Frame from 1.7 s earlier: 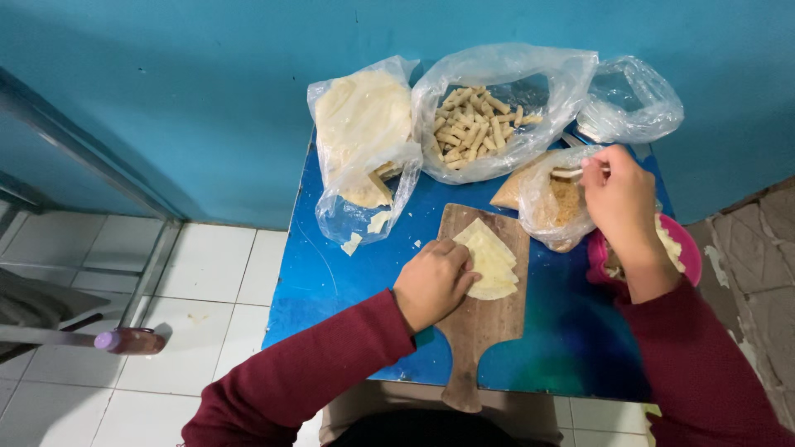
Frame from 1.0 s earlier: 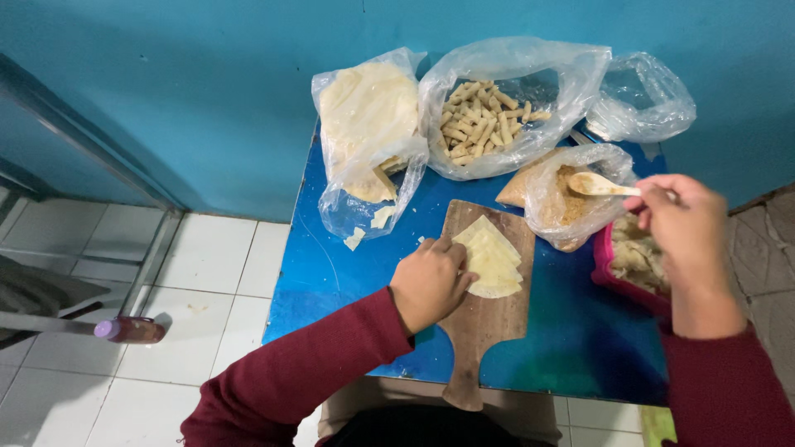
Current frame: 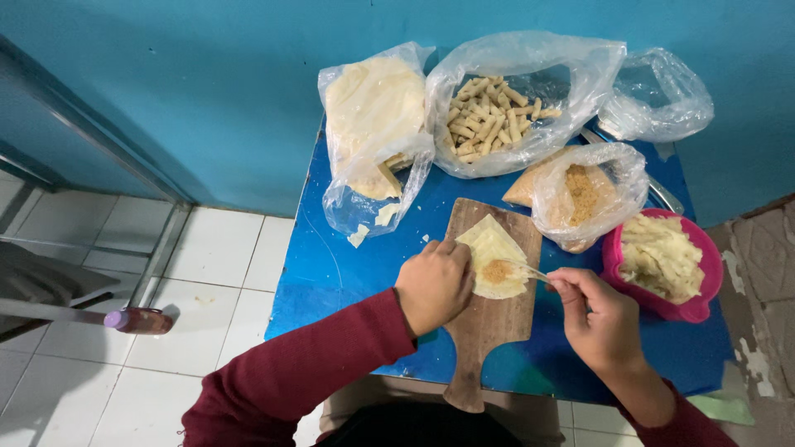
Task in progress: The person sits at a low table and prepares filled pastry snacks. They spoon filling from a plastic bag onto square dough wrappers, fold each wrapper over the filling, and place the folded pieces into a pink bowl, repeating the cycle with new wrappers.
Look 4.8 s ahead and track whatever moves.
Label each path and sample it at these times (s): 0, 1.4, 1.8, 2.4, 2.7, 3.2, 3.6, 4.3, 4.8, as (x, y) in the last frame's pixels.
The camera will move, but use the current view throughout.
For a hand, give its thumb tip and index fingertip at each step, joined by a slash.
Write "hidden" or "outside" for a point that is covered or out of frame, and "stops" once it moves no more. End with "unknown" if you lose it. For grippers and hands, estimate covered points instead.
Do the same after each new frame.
white plastic spoon: (524, 269) (652, 79) stops
pale dough wrapper: (494, 257) (482, 230) (470, 225) (448, 206) (446, 191) (445, 185) (436, 176) (430, 183) (431, 184)
left hand: (474, 270)/(464, 263) (469, 253)/(463, 245) (448, 245)/(457, 224) (439, 248)/(437, 228) (432, 244)/(446, 217) (430, 244)/(435, 212) (417, 237)/(426, 204) (418, 276)/(414, 225) (410, 210)/(402, 200)
right hand: (554, 277)/(553, 270) (505, 268)/(519, 263) (491, 265)/(506, 251) (485, 240)/(480, 212) (462, 251)/(474, 212) (453, 250)/(462, 225) (437, 254)/(443, 223) (445, 249)/(453, 237) (440, 234)/(458, 223)

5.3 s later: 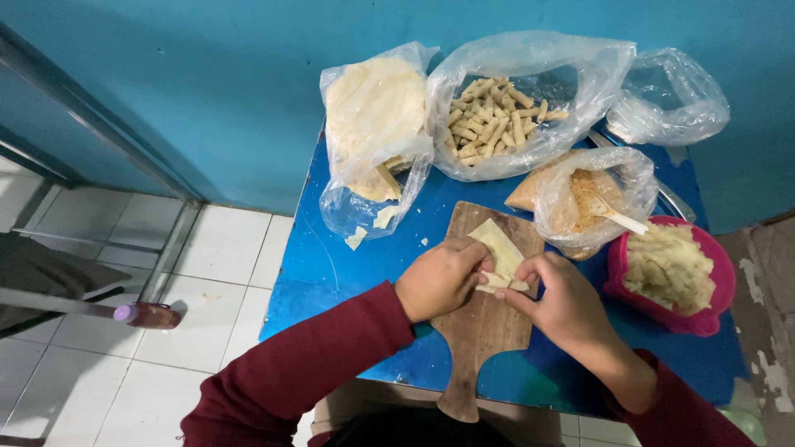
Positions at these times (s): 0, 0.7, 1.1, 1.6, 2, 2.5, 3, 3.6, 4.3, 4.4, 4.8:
white plastic spoon: (621, 219) (621, 219) (621, 219) (621, 219) (621, 219) (621, 219) (621, 219) (621, 219) (621, 219) (621, 219) (629, 233)
pale dough wrapper: (499, 256) (501, 255) (502, 254) (505, 252) (505, 250) (504, 246) (500, 245) (521, 246) (514, 277) (515, 276) hidden
left hand: (483, 279)/(484, 268) (493, 274)/(490, 269) (496, 290)/(497, 277) (493, 272)/(496, 272) (496, 271)/(497, 266) (500, 266)/(501, 258) (500, 273)/(507, 235) (507, 279)/(512, 232) (523, 279)/(514, 268) (524, 276)/(511, 268) (532, 153)/(533, 116)
right hand: (497, 294)/(521, 274) (503, 284)/(511, 280) (509, 288)/(510, 276) (510, 279)/(518, 269) (510, 277)/(513, 271) (508, 273)/(515, 262) (509, 266)/(500, 246) (546, 236)/(542, 211) (637, 214)/(674, 202) (629, 229)/(667, 211) (638, 196)/(631, 187)

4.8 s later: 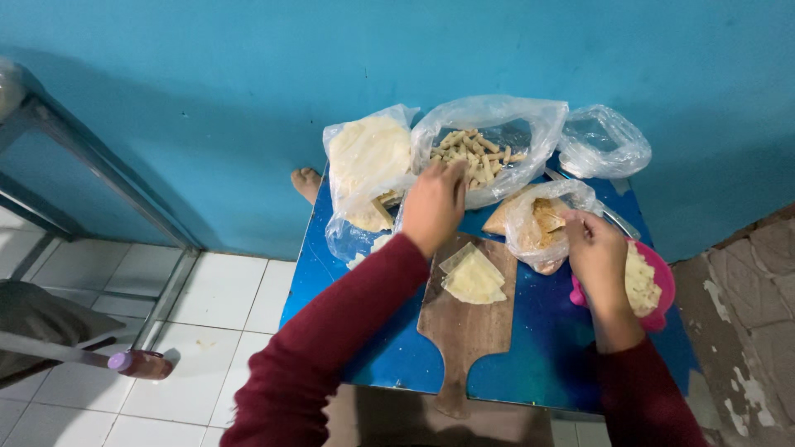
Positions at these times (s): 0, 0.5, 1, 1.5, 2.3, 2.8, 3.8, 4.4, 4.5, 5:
white plastic spoon: (559, 220) (576, 225) (513, 268) (487, 286) (533, 229) stops
pale dough wrapper: (472, 272) (484, 275) (472, 269) (472, 269) (472, 269) (472, 268) (467, 261) (467, 257) stops
left hand: (480, 161)/(479, 136) (482, 265)/(480, 253) (458, 281)/(448, 273) (459, 284)/(448, 276) (469, 285)/(463, 277) (473, 283)/(480, 269) (473, 295)/(471, 280) (472, 267)/(469, 262) (469, 269)/(469, 264) (464, 272)/(467, 264)
right hand: (561, 192)/(558, 188) (609, 192)/(595, 188) (549, 249)/(533, 248) (510, 309)/(496, 299) (515, 277)/(520, 263) (490, 290)/(498, 282) (473, 283)/(477, 278) (471, 276)/(477, 269) (471, 273)/(469, 267) (465, 272)/(468, 269)

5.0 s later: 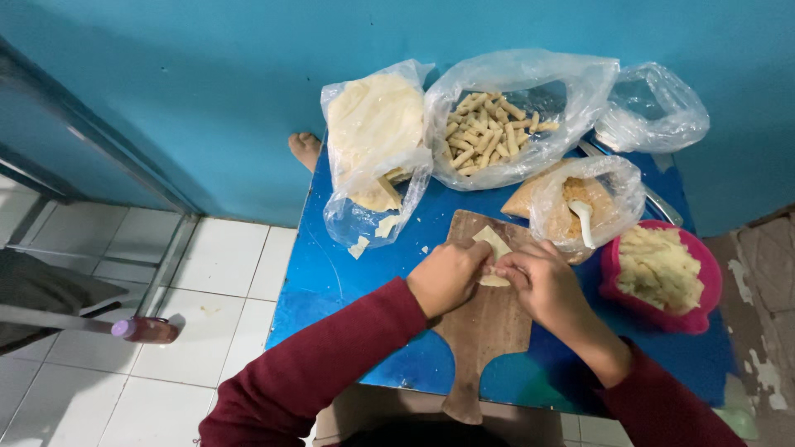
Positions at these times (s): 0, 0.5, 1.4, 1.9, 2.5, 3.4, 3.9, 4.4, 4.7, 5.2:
white plastic spoon: (584, 221) (584, 221) (584, 221) (584, 221) (598, 232) (618, 223) (621, 229) (610, 243) (532, 291) (508, 317)
pale dough wrapper: (493, 279) (493, 279) (493, 279) (493, 279) (493, 279) (505, 270) (513, 290) (495, 303) stops
left hand: (490, 265)/(494, 255) (487, 264)/(491, 251) (491, 248)/(494, 239) (493, 249)/(491, 223) (532, 230)/(526, 234) (503, 268)/(492, 253) (519, 285)/(515, 243) (480, 308)/(485, 264) (473, 306)/(463, 281) (478, 299)/(470, 288)
right hand: (490, 264)/(494, 260) (489, 262)/(496, 256) (496, 251)/(493, 240) (514, 236)/(494, 212) (556, 245)/(579, 209) (621, 189)/(622, 185) (646, 195)/(629, 194) (656, 221)/(639, 222) (568, 277)/(551, 278) (535, 342)/(521, 335)

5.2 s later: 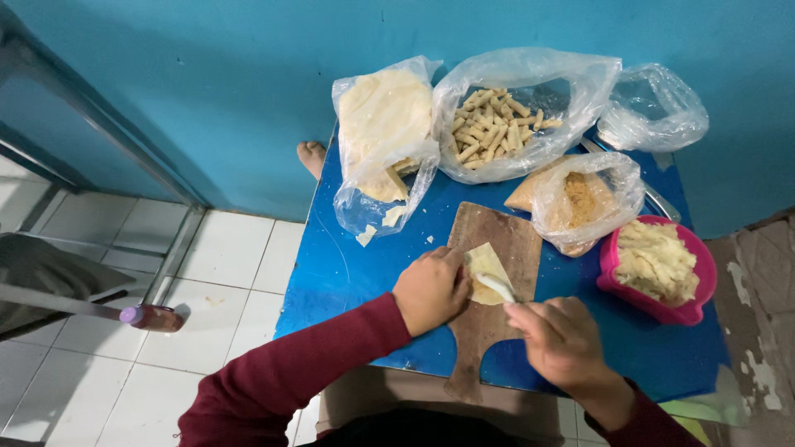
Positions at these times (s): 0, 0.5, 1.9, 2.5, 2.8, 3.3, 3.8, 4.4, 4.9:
white plastic spoon: (499, 289) (583, 217) stops
left hand: (471, 274)/(463, 264) (475, 278)/(478, 262) (468, 293)/(477, 281) (478, 276)/(475, 273) (477, 271)/(475, 267) (468, 284)/(478, 274) (463, 283)/(477, 273) (464, 284)/(475, 273) (477, 283)/(477, 275)
right hand: (526, 316)/(512, 308) (566, 245)/(584, 219) (490, 306)/(492, 289) (477, 285)/(485, 284) (480, 279)/(489, 276) (473, 290)/(479, 274) (470, 279)/(481, 274) (466, 285)/(482, 274) (479, 289)/(482, 274)

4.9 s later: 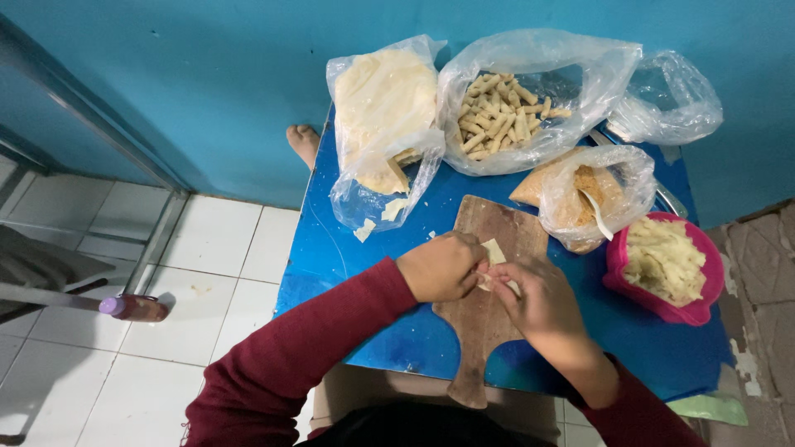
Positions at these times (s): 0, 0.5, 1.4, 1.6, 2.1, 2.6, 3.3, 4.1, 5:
white plastic spoon: (598, 215) (598, 215) (598, 215) (598, 215) (598, 215) (598, 215) (598, 215) (602, 221) (629, 209)
pale dough wrapper: (492, 260) (492, 261) (493, 258) (492, 255) (490, 251) (486, 244) (514, 249) hidden hidden
left hand: (484, 278)/(484, 270) (489, 275)/(486, 265) (486, 261)/(484, 257) (486, 255)/(485, 254) (489, 251)/(493, 240) (487, 260)/(491, 228) (523, 248)/(526, 233) (500, 245)/(486, 228) (484, 263)/(483, 232)
right hand: (486, 284)/(488, 270) (487, 269)/(492, 262) (496, 264)/(500, 262) (495, 260)/(501, 253) (497, 257)/(494, 248) (505, 255)/(490, 236) (519, 226)/(506, 212) (585, 222)/(602, 195) (655, 181)/(644, 178)

